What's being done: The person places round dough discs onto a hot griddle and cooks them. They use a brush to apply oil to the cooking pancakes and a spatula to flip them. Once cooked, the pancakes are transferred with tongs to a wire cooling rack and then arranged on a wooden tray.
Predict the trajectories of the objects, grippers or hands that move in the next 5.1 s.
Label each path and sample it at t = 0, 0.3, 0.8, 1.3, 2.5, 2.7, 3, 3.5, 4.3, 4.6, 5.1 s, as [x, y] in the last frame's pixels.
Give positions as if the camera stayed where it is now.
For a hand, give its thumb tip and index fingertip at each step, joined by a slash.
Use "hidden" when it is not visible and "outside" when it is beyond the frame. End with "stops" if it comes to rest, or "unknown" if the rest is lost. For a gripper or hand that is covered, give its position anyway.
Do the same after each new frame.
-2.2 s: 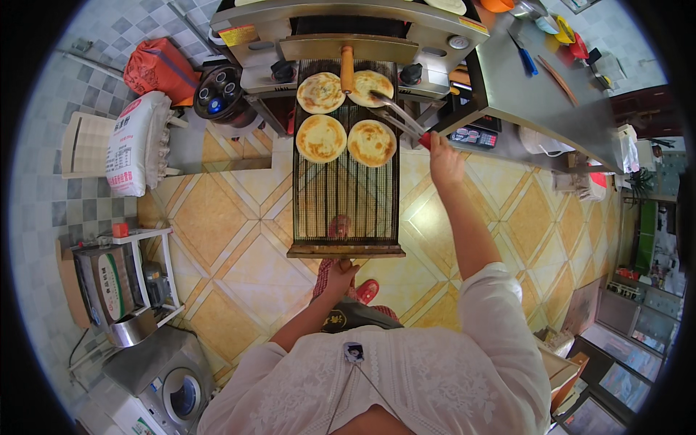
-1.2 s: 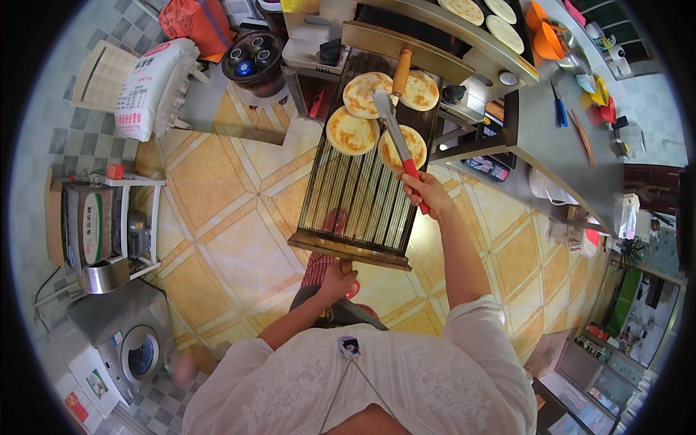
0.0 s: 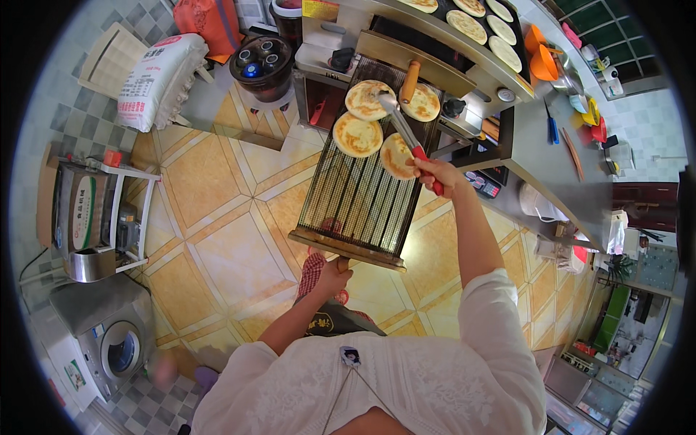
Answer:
red-handled metal tongs: [409, 137] [426, 170] [551, 338] [545, 281] [562, 119] [565, 118] [606, 92] [600, 107] [592, 55] stops
blue-handled spatula: [550, 124] [550, 124] [550, 124] [550, 124] [550, 124] [550, 124] [550, 124] [550, 124] [544, 121] [554, 102] [526, 40]
wire rack oven drawer with wooden handle: [368, 174] [367, 174] [366, 162] [366, 165] [380, 108] [376, 108] [371, 99] [367, 79] [445, 55] hidden hidden
round baked flatbread: [370, 100] [378, 84] [378, 84] [378, 84] hidden hidden hidden hidden hidden hidden hidden
left hand: [350, 271]/[346, 267] [351, 274]/[347, 269] [346, 267]/[347, 260] [349, 269]/[351, 262] [358, 104]/[385, 100] [361, 85]/[386, 86] [349, 83]/[372, 83] [332, 83]/[357, 84] [495, 31]/[502, 23] [495, 37]/[494, 23] [503, 12]/[496, 19]
right hand: [417, 159]/[410, 166] [437, 182]/[432, 188] [467, 243]/[456, 243] [460, 247]/[449, 248] [504, 236]/[491, 235] [515, 227]/[503, 227] [525, 205]/[522, 205] [524, 156]/[529, 161] [541, 131]/[551, 133] [552, 107]/[554, 106] [536, 58]/[537, 57]

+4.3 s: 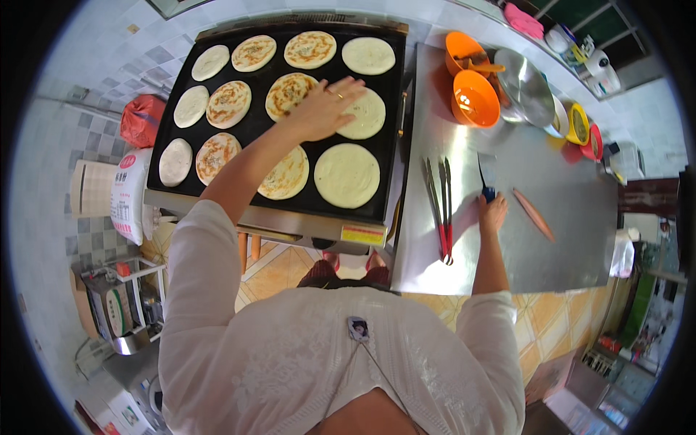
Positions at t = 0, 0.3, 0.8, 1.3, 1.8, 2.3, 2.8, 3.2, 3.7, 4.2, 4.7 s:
blue-handled spatula: [487, 179] [477, 178] [393, 116] [423, 146] [392, 146] [412, 211] [381, 185] [418, 169] [389, 83] [435, 79] [388, 117]
round flatbread: [361, 113] [351, 107] [355, 95] [359, 106] stops
round flatbread: [347, 175] [347, 175] [347, 175] [347, 175] [347, 175] [349, 179] [341, 155] [343, 177] stops
left hand: [350, 115]/[362, 90] [366, 110]/[364, 84] [359, 69]/[366, 75] [359, 72]/[353, 79] [368, 105]/[367, 105] [342, 183]/[357, 164] [339, 169]/[348, 140] [341, 153]/[332, 152] [365, 47]/[365, 36] [357, 41]/[363, 42] [280, 33]/[276, 18]
right hand: [483, 195]/[500, 192] [475, 187]/[482, 181] [413, 143]/[422, 134] [442, 179]/[449, 170] [422, 175]/[428, 154] [439, 238]/[445, 221] [401, 207]/[410, 195] [439, 202]/[446, 193] [412, 98]/[415, 101] [450, 104]/[458, 106] [415, 142]/[420, 136]

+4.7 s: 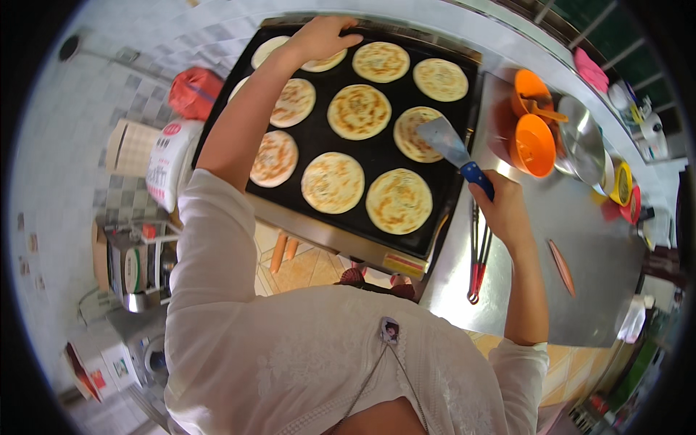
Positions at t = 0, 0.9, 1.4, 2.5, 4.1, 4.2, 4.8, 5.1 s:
blue-handled spatula: [455, 154] [389, 141] [450, 163] [472, 206] [466, 213] [467, 213] [472, 213] [465, 211]
round flatbread: [359, 112] [370, 113] [422, 116] [449, 154] [439, 162] [440, 163] [450, 164] [437, 162]
round flatbread: [293, 102] [293, 102] [320, 107] [332, 183] stops
round flatbread: [274, 159] [274, 159] [274, 159] [274, 159] [301, 102] [304, 101] [360, 110] [360, 110]
round flatbread: [333, 183] [333, 183] [333, 183] [333, 183] [333, 183] [333, 183] [278, 153] [294, 117]
left hand: [357, 40]/[353, 21] [373, 138]/[383, 79] [318, 127]/[315, 86] [348, 173]/[366, 142] [304, 123]/[286, 85] [307, 123]/[291, 84] [274, 176]/[277, 124] [289, 140]/[287, 97]
right hand: [475, 187]/[481, 180] [393, 157]/[405, 147] [452, 178]/[463, 165] [471, 221]/[484, 208] [465, 229]/[479, 214] [465, 230]/[479, 214] [471, 229]/[483, 214] [464, 228]/[477, 212]

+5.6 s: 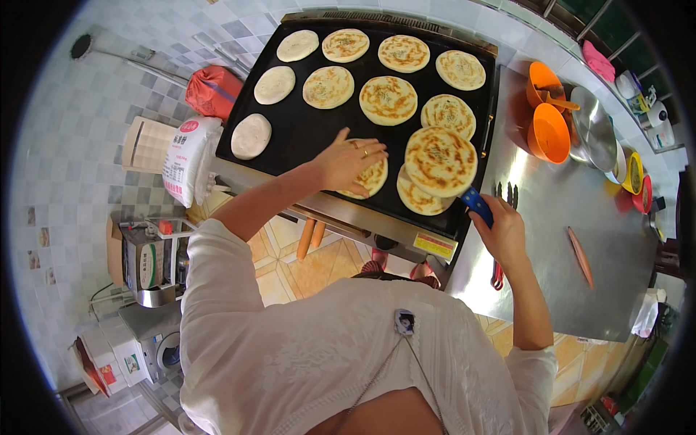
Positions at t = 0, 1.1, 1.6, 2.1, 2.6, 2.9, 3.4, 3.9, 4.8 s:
blue-handled spatula: [471, 199] [364, 114] [298, 95] [326, 71] [320, 85] [304, 116] [285, 120] [301, 125] [316, 63]
round flatbread: [440, 162] [368, 167] stops
round flatbread: [361, 172] [307, 143] stops
round flatbread: [251, 136] [251, 136] [251, 136] [251, 136] [251, 136] [251, 136] [226, 129] [246, 132] [255, 134]
left hand: [363, 190]/[382, 151] [290, 128]/[287, 122] [281, 65]/[289, 65] [282, 62]/[283, 70] [283, 50]/[285, 50] [267, 72]/[270, 70] [227, 107]/[245, 111] [252, 117]/[263, 112] [306, 38]/[309, 32]
right hand: [475, 214]/[483, 198] [398, 138]/[406, 126] [311, 108]/[324, 103] [337, 88]/[352, 85] [336, 99]/[350, 98] [321, 126]/[334, 119] [303, 139]/[311, 130] [319, 149]/[330, 141] [326, 76]/[341, 76]

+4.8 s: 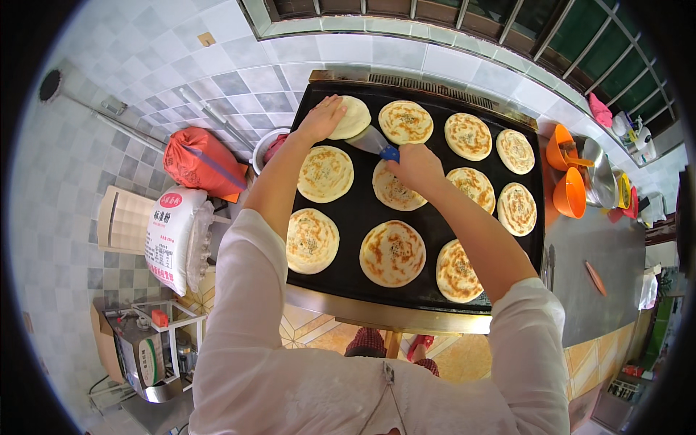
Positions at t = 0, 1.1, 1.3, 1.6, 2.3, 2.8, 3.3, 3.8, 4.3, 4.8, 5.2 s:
red-handled metal tongs: [548, 268] [548, 268] [548, 268] [548, 268] [548, 268] [548, 268] [548, 268] [548, 268] [548, 268] [554, 286] [500, 385]
blue-handled spatula: [375, 145] [500, 183] [525, 222] [531, 261] [551, 294] [566, 326] [563, 339] [562, 318] [558, 282] [560, 297] [560, 297]
oven drawer with wooden handle: [394, 332] [394, 332] [394, 332] [394, 332] [394, 332] [394, 332] [394, 332] [394, 332] [394, 332] [382, 296] [391, 296]
left hand: [344, 106]/[339, 96] [362, 91]/[352, 72] [399, 127]/[395, 95] [412, 132]/[390, 107] [395, 212]/[407, 157] [412, 264]/[402, 207] [450, 286]/[464, 232] [462, 226]/[464, 195] [365, 368]/[358, 356] [384, 330]/[371, 323] [402, 314]/[397, 309]
right hand: [392, 164]/[405, 163] [512, 219]/[519, 217] [533, 258]/[539, 254] [536, 295]/[541, 289] [550, 325]/[551, 320] [561, 349]/[558, 346] [554, 362]/[552, 359] [552, 329]/[554, 332] [552, 297]/[562, 293] [540, 316]/[545, 315] [475, 405]/[479, 402]

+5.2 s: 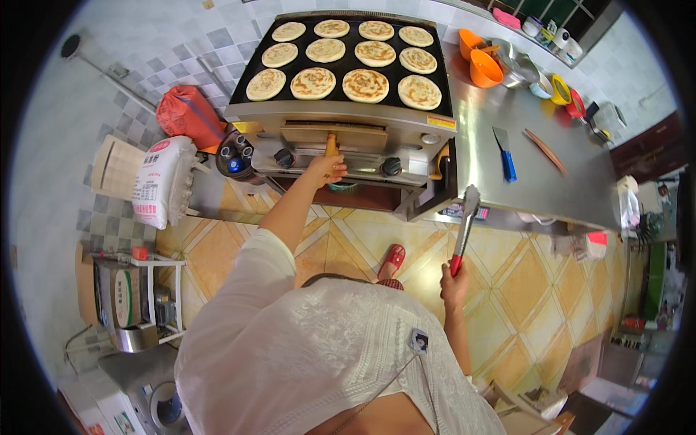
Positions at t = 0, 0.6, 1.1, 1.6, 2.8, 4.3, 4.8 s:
red-handled metal tongs: [464, 231] [420, 303] [394, 298] [378, 271] [358, 252] [402, 317] outside
wire rack oven drawer with wooden handle: [331, 161] [331, 161] [341, 159] [331, 222] [331, 229] [323, 230] [339, 219]
round baked flatbread: hidden hidden hidden [313, 179] [329, 210] [417, 271] outside
left hand: [344, 155]/[343, 160] [351, 147]/[352, 155] [350, 172]/[347, 175] [333, 302]/[332, 304] [334, 311]/[332, 313] [322, 300]/[321, 302] [315, 257]/[315, 258]
right hand: [446, 265]/[450, 263] [399, 337]/[408, 335] [379, 335]/[386, 333] [377, 288]/[378, 295] [369, 283]/[377, 283] [393, 346]/[382, 346] outside

